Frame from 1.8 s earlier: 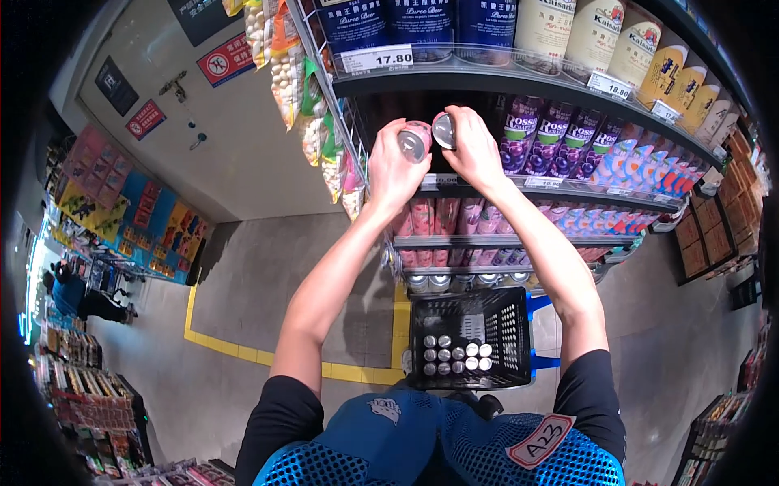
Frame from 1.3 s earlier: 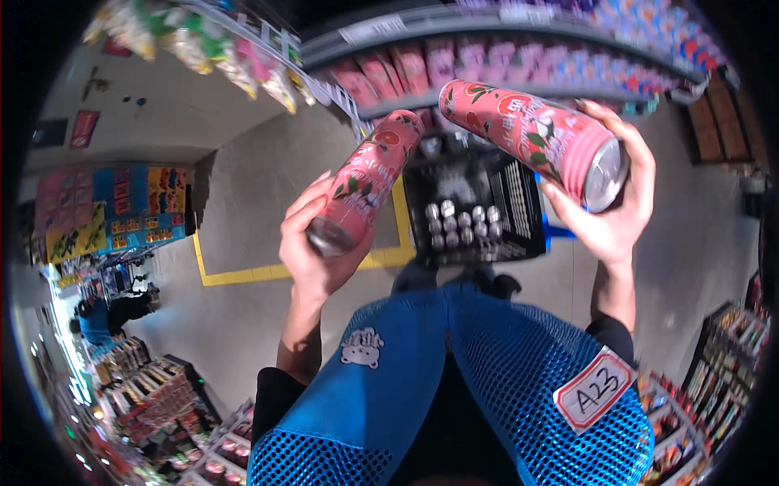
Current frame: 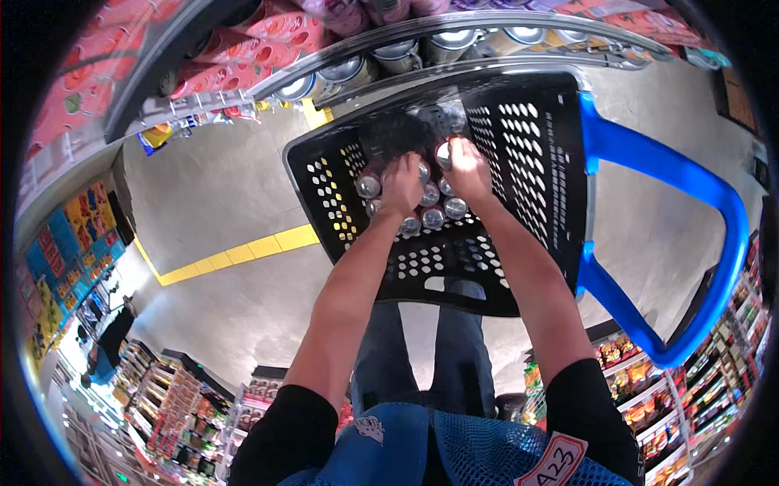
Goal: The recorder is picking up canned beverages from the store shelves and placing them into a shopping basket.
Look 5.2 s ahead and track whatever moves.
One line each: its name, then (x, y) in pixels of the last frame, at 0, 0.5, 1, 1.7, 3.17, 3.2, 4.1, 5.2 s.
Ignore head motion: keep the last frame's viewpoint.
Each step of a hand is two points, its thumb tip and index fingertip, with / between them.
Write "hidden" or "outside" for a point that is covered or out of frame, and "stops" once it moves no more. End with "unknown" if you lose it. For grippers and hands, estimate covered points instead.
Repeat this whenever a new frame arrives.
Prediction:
tall pink drink can: hidden hidden hidden hidden hidden hidden outside (367, 194)
left hand: (416, 177)/(416, 156) (420, 183)/(421, 162) (433, 243)/(422, 219) unknown

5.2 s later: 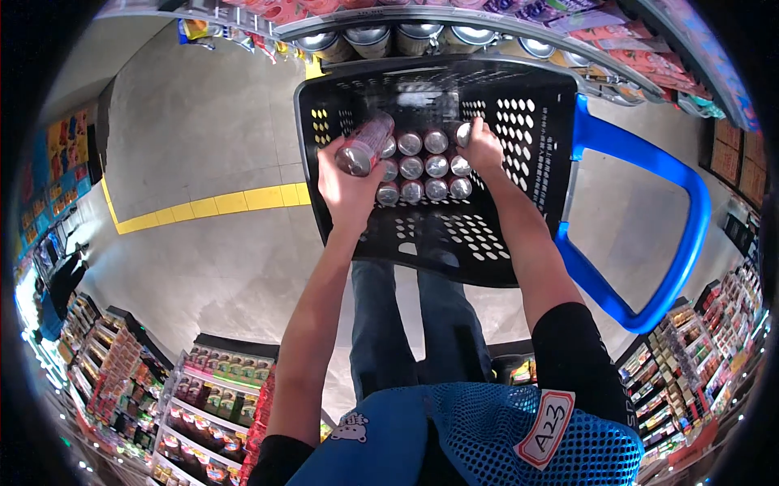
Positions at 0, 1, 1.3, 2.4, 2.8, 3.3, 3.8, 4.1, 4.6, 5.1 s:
tall pink drink can: (365, 143) (354, 127) stops
left hand: (380, 165)/(340, 142) (364, 137)/(349, 116) (378, 149)/(359, 125) unknown
right hand: (457, 149)/(474, 124) (446, 162)/(477, 138) (453, 160)/(478, 144) unknown

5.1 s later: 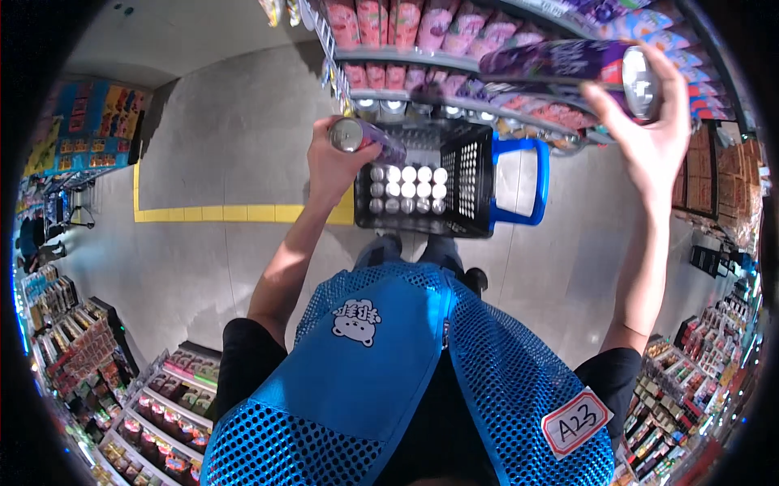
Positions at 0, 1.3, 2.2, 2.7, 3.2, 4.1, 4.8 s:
tall purple grape drink can: (368, 141) (397, 161) stops
tall purple grape drink can: (566, 73) (418, 157) (411, 161) stops
tall purple grape drink can: outside outside outside outside outside outside (372, 167)
tall purple grape drink can: (638, 2) (638, 2) (638, 2) (638, 2) (632, 5) outside (645, 73)
left hand: (375, 151)/(342, 124) (396, 166)/(399, 153) (407, 201)/(399, 186) (463, 136)/(458, 124) outside outside (385, 172)/(360, 145)
right hand: (588, 85)/(633, 49) (416, 166)/(421, 150) (415, 180)/(424, 169) (491, 122)/(490, 112) outside outside (626, 90)/(676, 51)

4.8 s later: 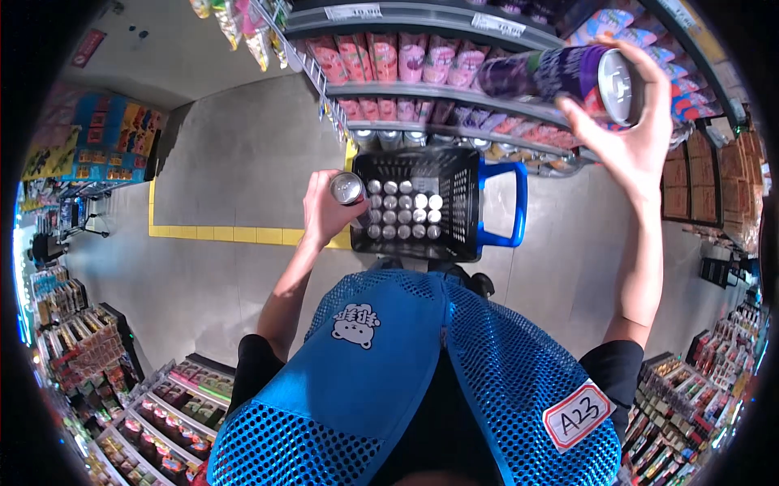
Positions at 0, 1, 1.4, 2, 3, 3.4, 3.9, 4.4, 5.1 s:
tall purple grape drink can: (351, 196) (418, 184) (427, 184) (422, 189) stops
tall purple grape drink can: (560, 78) (447, 183) (441, 183) (437, 192) stops
tall purple grape drink can: outside outside outside outside outside outside outside outside (338, 196)
tall purple grape drink can: outside outside outside outside outside outside outside outside (413, 170)
left hand: (365, 199)/(342, 175) (419, 195)/(409, 176) (423, 190)/(425, 179) (422, 199)/(424, 188) (466, 100)/(458, 72) outside outside outside (357, 207)/(336, 181)
right hand: (562, 101)/(611, 45) (451, 194)/(450, 176) (447, 188)/(444, 176) (432, 201)/(438, 186) (512, 69)/(518, 51) outside outside outside (441, 183)/(451, 139)

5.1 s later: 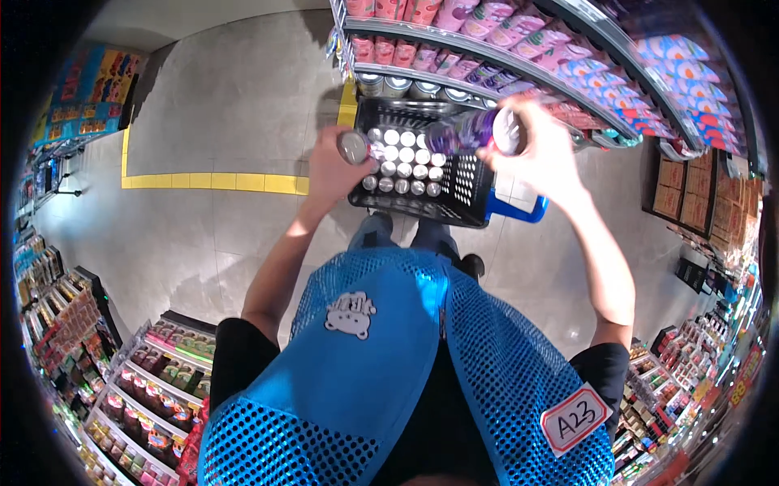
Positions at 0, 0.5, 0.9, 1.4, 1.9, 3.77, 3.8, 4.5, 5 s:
tall purple grape drink can: (359, 148) (378, 162) (382, 155) (385, 170) (389, 183) (372, 187) (373, 184) (382, 186) (392, 172)
tall purple grape drink can: (472, 131) (448, 135) (441, 133) (428, 163) (435, 168) (387, 167) (388, 165) (379, 166) (393, 156)
left hand: (370, 160)/(346, 128) (382, 176)/(367, 155) (387, 167)/(374, 149) (385, 183)/(371, 165) (382, 182)/(369, 178) (398, 198)/(394, 198) (399, 198)/(395, 197) (402, 210)/(397, 192) (397, 196)/(394, 186)
right hand: (488, 148)/(505, 102) (454, 149)/(464, 130) (447, 147)/(457, 131) (436, 180)/(443, 161) (447, 186)/(450, 167) (369, 184)/(369, 162) (367, 182)/(368, 161) (394, 186)/(404, 166) (410, 187)/(428, 182)

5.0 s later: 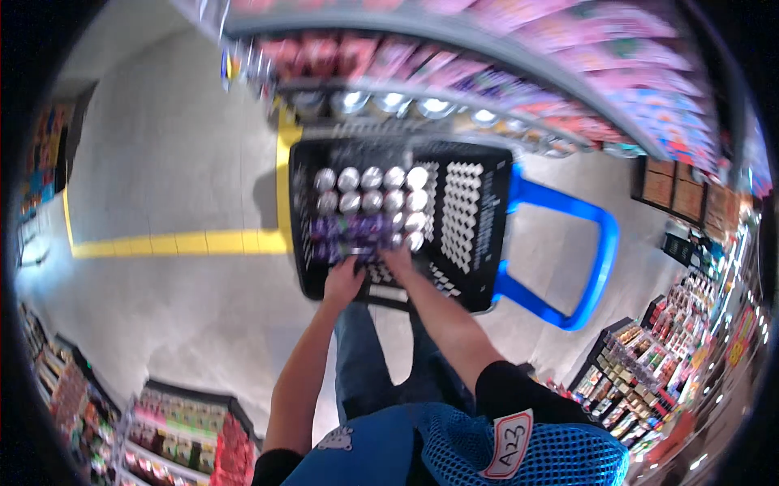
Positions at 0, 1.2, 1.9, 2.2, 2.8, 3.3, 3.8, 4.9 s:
tall purple grape drink can: hidden hidden hidden (401, 435) (335, 415) (342, 398) (362, 303) (353, 256)
tall purple grape drink can: hidden hidden hidden hidden hidden hidden (455, 246) (337, 203)

